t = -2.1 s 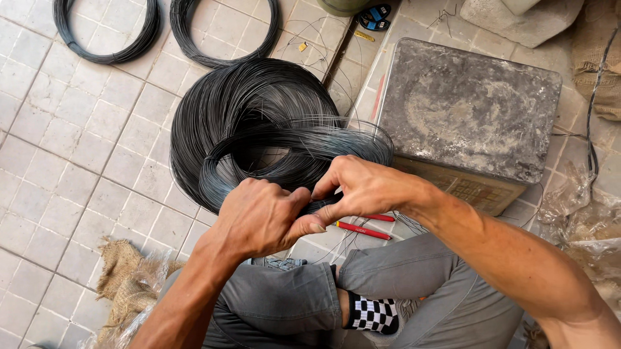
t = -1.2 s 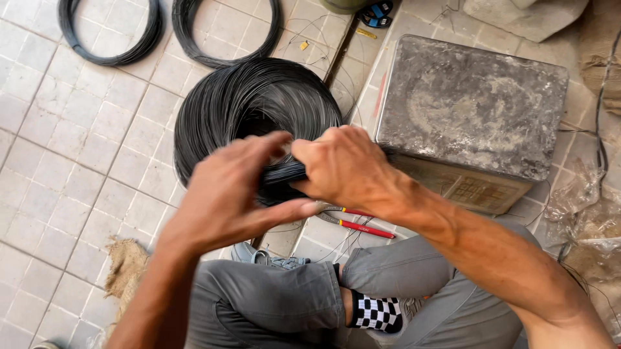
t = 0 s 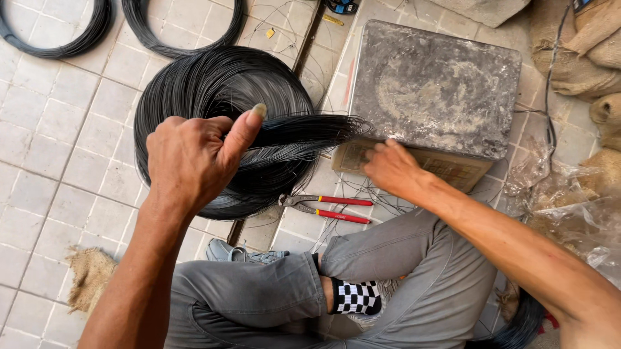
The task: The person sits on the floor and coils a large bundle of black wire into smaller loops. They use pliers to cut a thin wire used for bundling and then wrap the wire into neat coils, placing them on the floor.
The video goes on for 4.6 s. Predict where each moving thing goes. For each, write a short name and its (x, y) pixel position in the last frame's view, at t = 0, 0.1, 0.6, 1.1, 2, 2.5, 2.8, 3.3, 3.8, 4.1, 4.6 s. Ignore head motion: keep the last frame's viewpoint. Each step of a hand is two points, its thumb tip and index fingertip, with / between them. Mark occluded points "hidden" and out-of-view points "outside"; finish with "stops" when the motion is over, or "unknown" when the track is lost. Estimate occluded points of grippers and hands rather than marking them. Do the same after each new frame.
small black wire coil: (272, 141) (272, 142) (276, 146) (285, 155) (290, 152) (289, 150) (282, 149) (284, 154) (280, 178) (283, 182) (281, 176)
thin tie wire: hidden hidden hidden (328, 191) (362, 150) (352, 145) (347, 143) (324, 144) (304, 176) (293, 176) (298, 164)
left hand: (258, 117)/(213, 161) (271, 118)/(225, 159) (296, 120)/(249, 151) (341, 138)/(285, 159) (336, 128)/(285, 154) (335, 126)/(281, 148) (325, 119)/(279, 145) (322, 136)/(268, 160) (298, 190)/(255, 185) (305, 194)/(291, 171) (299, 177)/(287, 189)
right hand: (380, 171)/(380, 181) (369, 182)/(368, 182) (366, 178)/(362, 182) (323, 194)/(331, 194) (371, 158)/(358, 144) (398, 125)/(407, 118) (348, 144)/(360, 152) (328, 147)/(345, 151) (291, 169)/(298, 169) (280, 186)/(295, 183) (294, 157)/(289, 149)

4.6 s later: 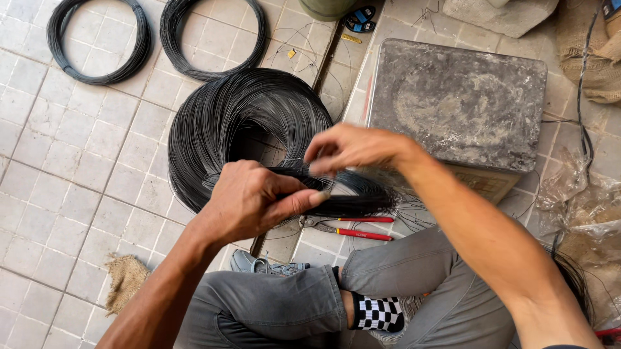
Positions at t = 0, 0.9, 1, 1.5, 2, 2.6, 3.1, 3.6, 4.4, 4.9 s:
small black wire coil: (299, 192) (292, 170) (290, 165) (304, 179) (295, 170) (298, 173) (305, 178) (301, 167) (295, 180) (295, 180)
thin tie wire: (315, 179) (304, 185) (308, 195) (317, 170) (302, 163) (313, 170) (318, 176) (312, 164) (309, 177) (303, 173)
left hand: (316, 192)/(304, 204) (302, 147)/(261, 172) (307, 151)/(265, 173) (327, 188)/(311, 141) (301, 175)/(294, 175) (313, 171)/(292, 182) (318, 190)/(323, 164) (309, 170)/(301, 175) (316, 199)/(284, 192) (317, 194)/(279, 181)
right hand: (311, 172)/(307, 165) (294, 235)/(276, 202) (313, 231)/(295, 207) (324, 164)/(338, 164) (381, 112)/(387, 101) (328, 192)/(327, 191) (312, 169)/(312, 177) (306, 203)/(314, 173) (313, 176)/(320, 172) (300, 191)/(307, 169)

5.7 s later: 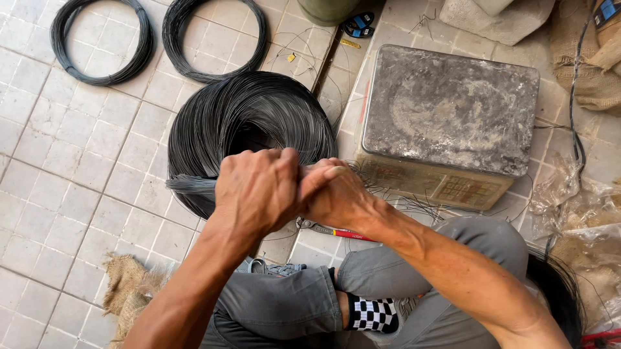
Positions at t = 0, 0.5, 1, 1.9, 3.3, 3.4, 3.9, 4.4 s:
small black wire coil: (267, 184) (266, 176) (267, 170) (275, 181) (223, 172) (230, 171) (252, 177) (239, 184)
left hand: (307, 180)/(291, 174) (193, 137)/(203, 188) (286, 199)/(267, 171) (258, 159)/(255, 183) (126, 153)/(150, 194) (140, 149)/(165, 193) (206, 148)/(198, 197) (164, 151)/(165, 204)
right hand: (283, 198)/(298, 197) (302, 195)/(302, 120) (282, 168)/(271, 145) (283, 187)/(299, 184) (349, 145)/(341, 141) (350, 129)/(342, 126) (309, 135)/(297, 115) (415, 94)/(347, 112)

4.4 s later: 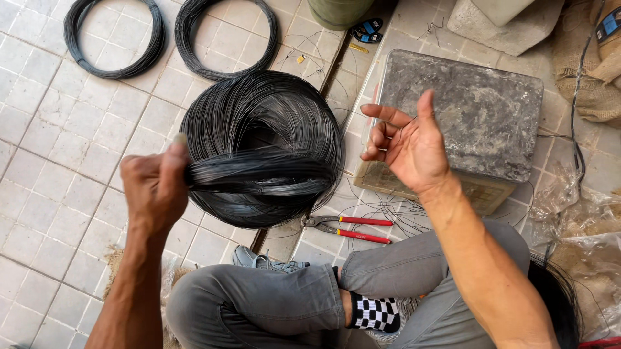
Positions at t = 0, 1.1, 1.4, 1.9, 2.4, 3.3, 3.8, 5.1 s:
small black wire coil: (254, 174) (280, 200) (283, 211) (250, 190) (267, 188) (311, 158) (325, 160) (307, 187)
thin tie wire: hidden hidden hidden hidden hidden (332, 200) (370, 141) (404, 126)
left hand: (184, 138)/(181, 190) (208, 170)/(224, 195) (220, 179)/(228, 210) (159, 168)/(185, 186) (181, 161)/(206, 184) (324, 127)/(289, 162) (352, 131)/(316, 163) (308, 168)/(296, 193)
right hand: (431, 94)/(362, 110) (308, 181)/(310, 194) (307, 124)/(308, 139) (336, 142)/(339, 148) (325, 131)/(337, 134) (337, 200)/(336, 205) (377, 142)/(368, 142) (318, 170)/(334, 170)

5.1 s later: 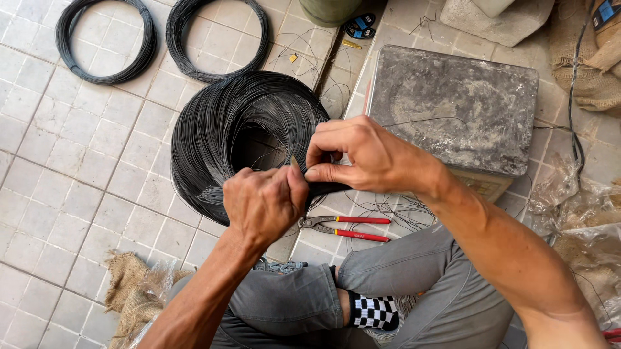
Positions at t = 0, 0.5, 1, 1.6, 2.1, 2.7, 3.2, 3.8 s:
small black wire coil: (296, 189) (295, 201) (291, 186) (281, 195) (287, 196) (294, 183) (285, 189) (299, 188)
thin tie wire: (388, 126) (331, 189) (320, 180) (316, 172) (316, 180) (315, 194) (311, 167) (321, 193)
left hand: (296, 170)/(285, 196) (314, 200)/(289, 212) (314, 162)/(288, 197) (310, 169)/(293, 203) (313, 194)/(312, 176) (322, 166)/(289, 192) (316, 182)/(303, 164) (325, 182)/(294, 198)
right hand: (303, 173)/(320, 173) (297, 197)/(297, 198) (309, 222)/(318, 202) (317, 184)/(327, 184) (295, 178)/(309, 174) (298, 222)/(299, 216) (307, 169)/(324, 161) (307, 223)/(320, 212)

